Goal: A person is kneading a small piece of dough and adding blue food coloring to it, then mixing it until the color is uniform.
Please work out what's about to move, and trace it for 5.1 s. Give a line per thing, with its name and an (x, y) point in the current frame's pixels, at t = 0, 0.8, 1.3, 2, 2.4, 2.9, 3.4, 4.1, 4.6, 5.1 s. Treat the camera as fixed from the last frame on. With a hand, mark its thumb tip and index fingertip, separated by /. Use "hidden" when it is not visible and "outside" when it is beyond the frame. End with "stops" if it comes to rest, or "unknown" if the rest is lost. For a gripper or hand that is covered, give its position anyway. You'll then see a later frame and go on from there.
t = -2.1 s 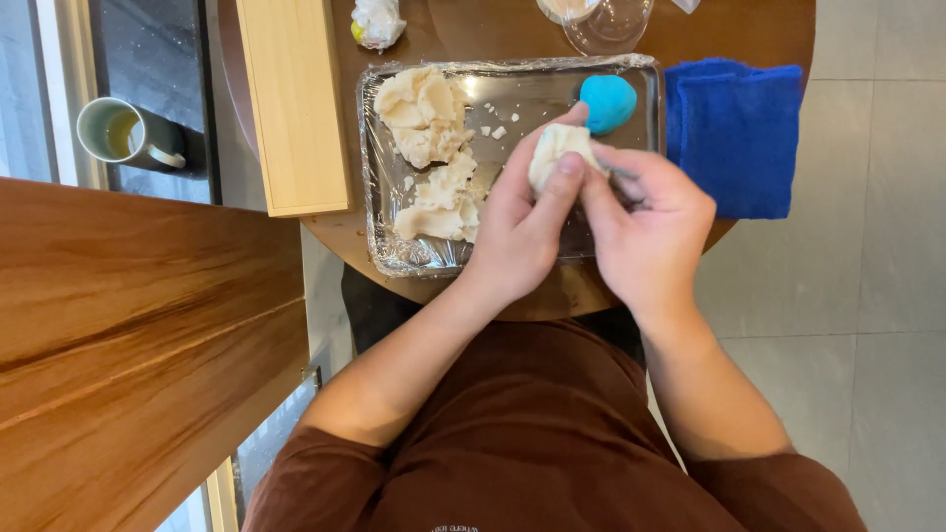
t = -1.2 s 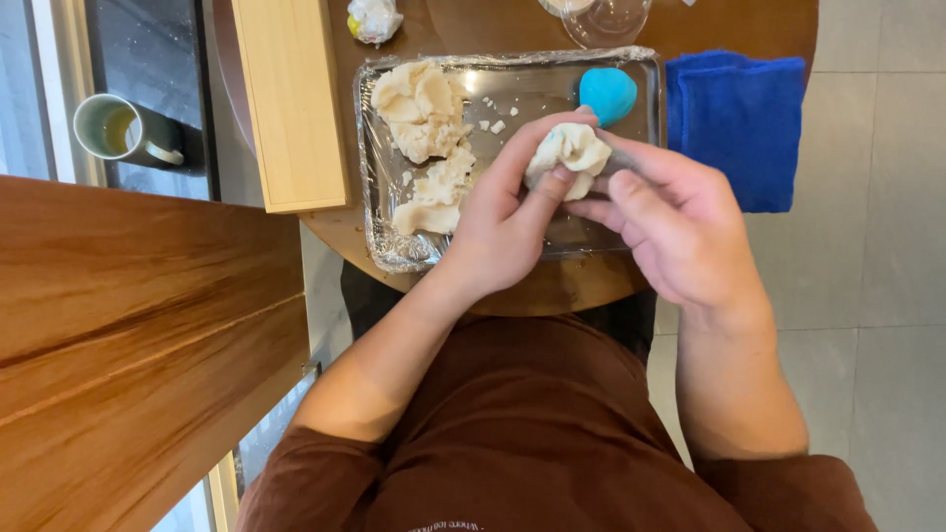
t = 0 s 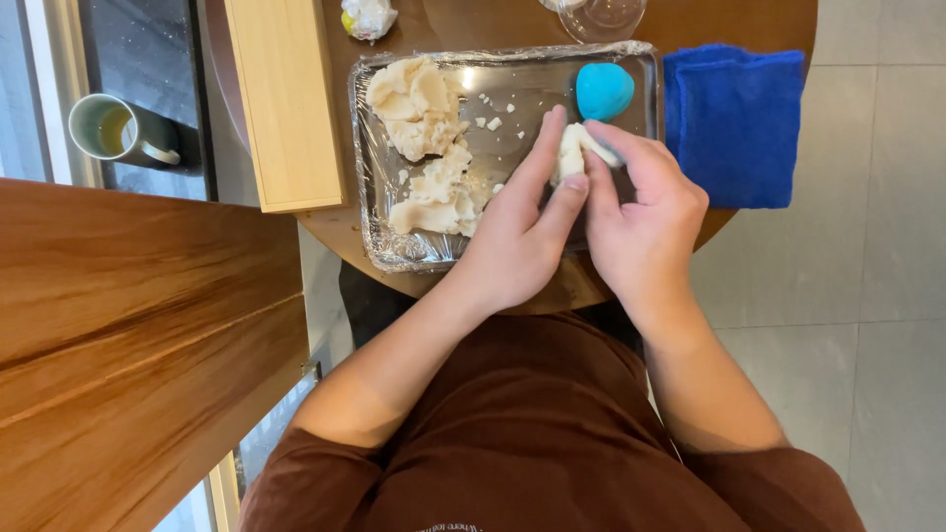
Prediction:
small piece of white dough: (578, 152) (578, 162) (582, 145) (550, 155) (541, 186) (483, 189) (359, 152) (365, 154) (410, 147) (413, 145)
left hand: (581, 183)/(559, 110) (593, 171)/(586, 124) (572, 169)/(581, 107) (549, 155)/(545, 108) (539, 172)/(544, 145) (487, 195)/(486, 161) (368, 155)/(354, 122) (385, 142)/(368, 113) (425, 136)/(415, 112) (406, 126)/(414, 101)
right hand: (598, 155)/(594, 126) (600, 172)/(598, 138) (593, 171)/(607, 116) (579, 196)/(597, 124) (540, 207)/(557, 170) (528, 181)/(523, 169) (454, 190)/(441, 155) (553, 224)/(558, 204) (559, 180)/(523, 153) (528, 151)/(480, 132)

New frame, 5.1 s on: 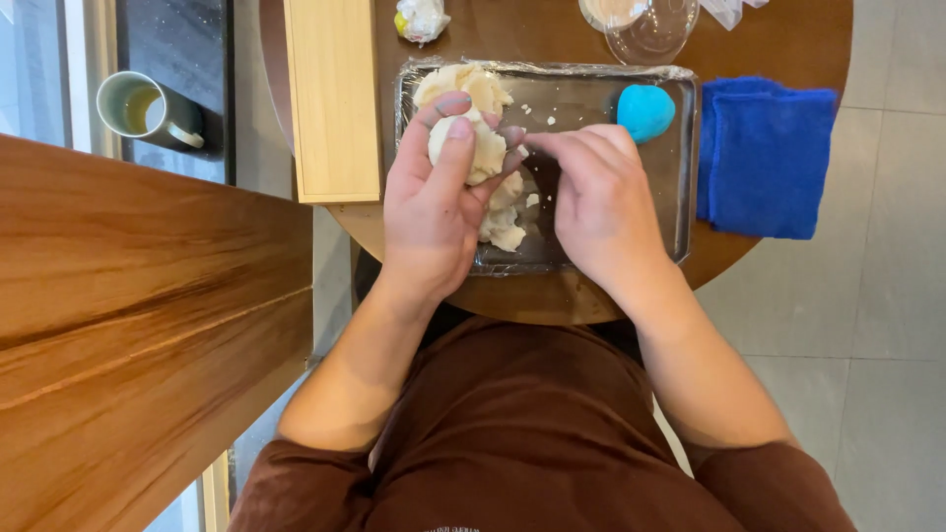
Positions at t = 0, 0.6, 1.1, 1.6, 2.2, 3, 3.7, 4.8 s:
small piece of white dough: (466, 148) (597, 166) (615, 167) (612, 190) (618, 192) (625, 182) (623, 184) (626, 210)
left hand: (463, 128)/(470, 105) (595, 189)/(594, 139) (597, 209)/(619, 139) (593, 218)/(626, 161) (606, 196)/(634, 147) (603, 196)/(625, 151) (618, 213)/(617, 118) (630, 216)/(632, 182)
right hand: (573, 162)/(528, 140) (626, 171)/(628, 144) (618, 178)/(632, 153) (627, 196)/(621, 167) (647, 209)/(655, 152) (625, 210)/(644, 176) (633, 193)/(648, 174) (667, 228)/(670, 173)

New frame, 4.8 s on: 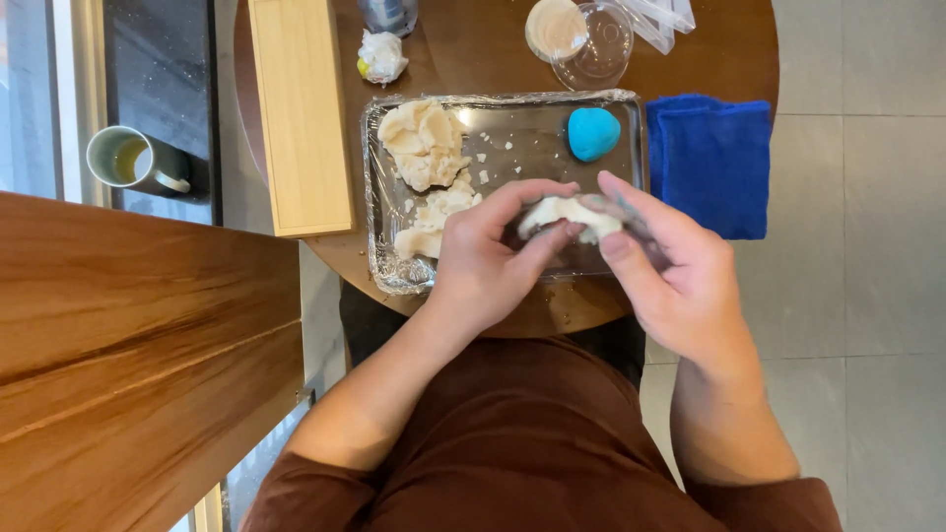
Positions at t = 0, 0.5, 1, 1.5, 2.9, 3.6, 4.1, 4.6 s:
small piece of white dough: (571, 219) (594, 206) (557, 213) (578, 204) (594, 197) (598, 204) (581, 211) (572, 210)
left hand: (574, 224)/(573, 193) (578, 247)/(598, 179) (554, 201)/(551, 174) (570, 232)/(571, 180) (565, 247)/(578, 169) (590, 233)/(586, 178) (586, 226)/(590, 188) (571, 201)/(580, 176)
right hand: (608, 233)/(607, 183) (589, 215)/(598, 178) (608, 239)/(591, 205) (577, 208)/(580, 181) (596, 189)/(598, 174) (603, 200)/(607, 184) (600, 209)/(606, 193) (608, 247)/(629, 188)

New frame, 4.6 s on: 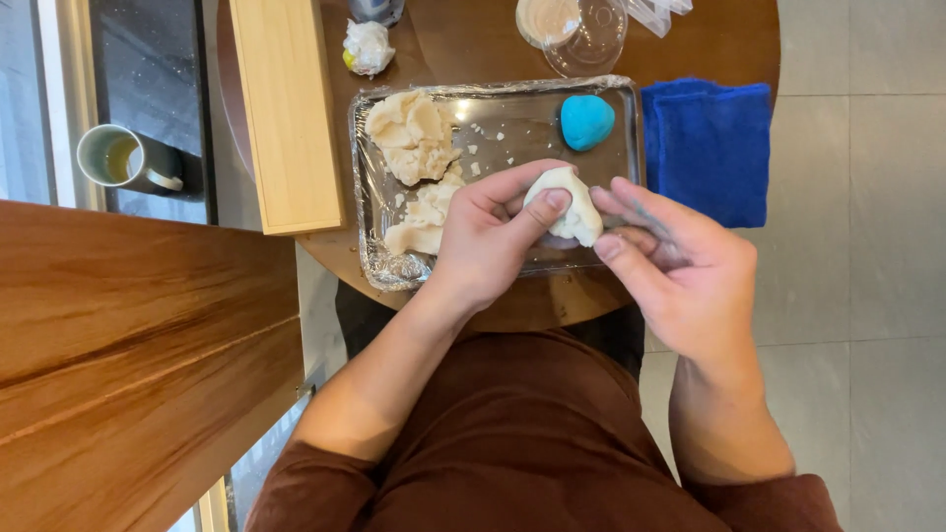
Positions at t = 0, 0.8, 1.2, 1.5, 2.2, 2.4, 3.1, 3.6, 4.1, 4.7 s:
small piece of white dough: (565, 204) (574, 203) (550, 189) (552, 186) (561, 189) (562, 194) (555, 194) (552, 204) (557, 210) (565, 216)
left hand: (563, 195)/(573, 169) (561, 216)/(586, 186) (562, 195)/(548, 149) (558, 183)/(556, 148) (567, 196)/(569, 152) (556, 211)/(560, 149) (562, 178)/(571, 146) (553, 195)/(573, 166) (563, 248)/(565, 161) (577, 253)/(582, 174)
right hand: (602, 242)/(622, 181) (597, 208)/(597, 174) (567, 198)/(579, 167) (575, 207)/(593, 164) (650, 200)/(631, 150) (601, 187)/(588, 168) (584, 207)/(598, 176) (600, 227)/(611, 201) (564, 198)/(573, 183) (580, 223)/(562, 175)

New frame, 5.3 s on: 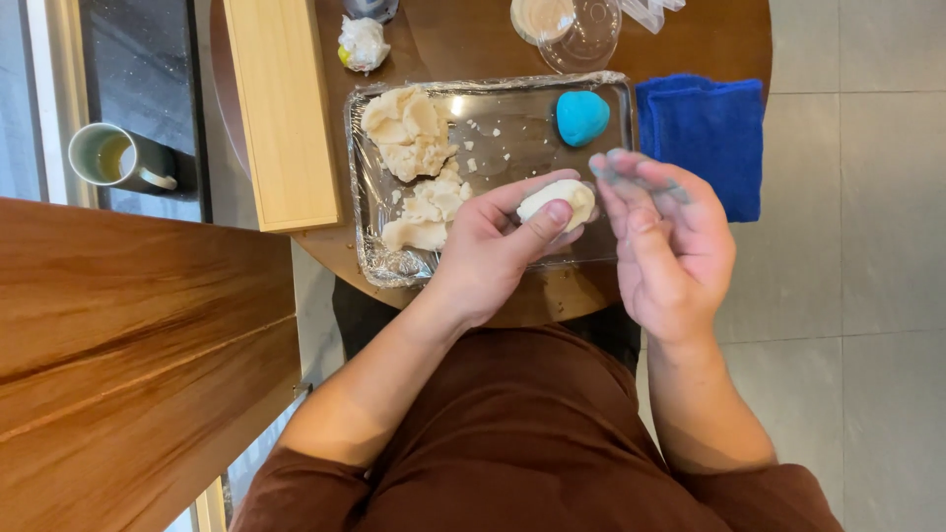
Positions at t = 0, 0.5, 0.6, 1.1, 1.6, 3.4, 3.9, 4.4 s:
small piece of white dough: (559, 204) (571, 208) (576, 207) (584, 211) (562, 196) (537, 205) stops
blue food coloring bottle with white cap: (370, 6) (370, 6) (370, 6) (370, 6) (370, 6) (370, 6) (370, 6) outside
left hand: (570, 204)/(572, 173) (558, 254)/(532, 149) (564, 246)/(550, 161) (571, 214)/(588, 171) (577, 208)/(569, 165) (317, 88)/(289, 20) (292, 118)/(280, 79) (329, 121)/(316, 80)
right hand: (633, 216)/(634, 174) (585, 212)/(600, 173) (589, 211)/(606, 178) (595, 229)/(617, 174) (601, 241)/(614, 174) unknown

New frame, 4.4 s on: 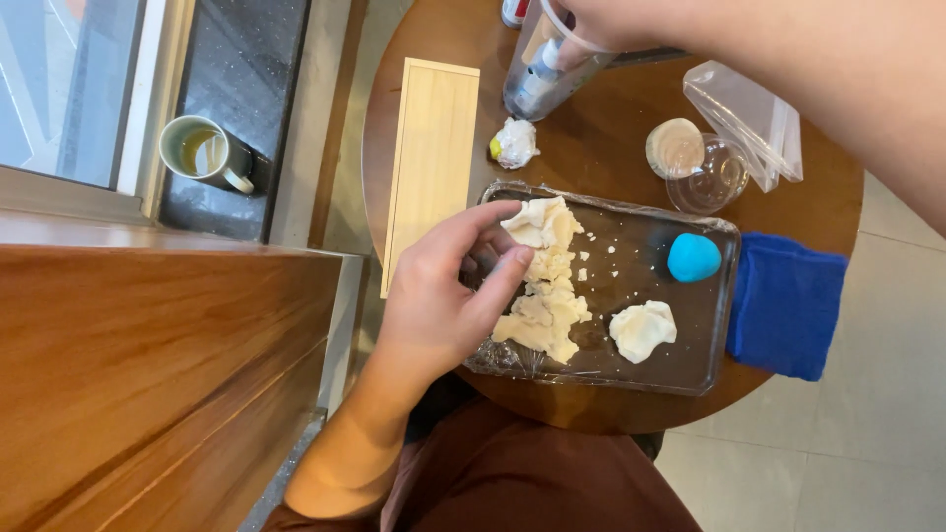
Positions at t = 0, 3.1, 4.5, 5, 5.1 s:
blue food coloring bottle with white cap: (541, 71) (734, 362) (750, 343) (758, 349) (757, 348)
right hand: (564, 68)/(578, 26) (781, 354)/(775, 333) (812, 324)/(798, 298) stops

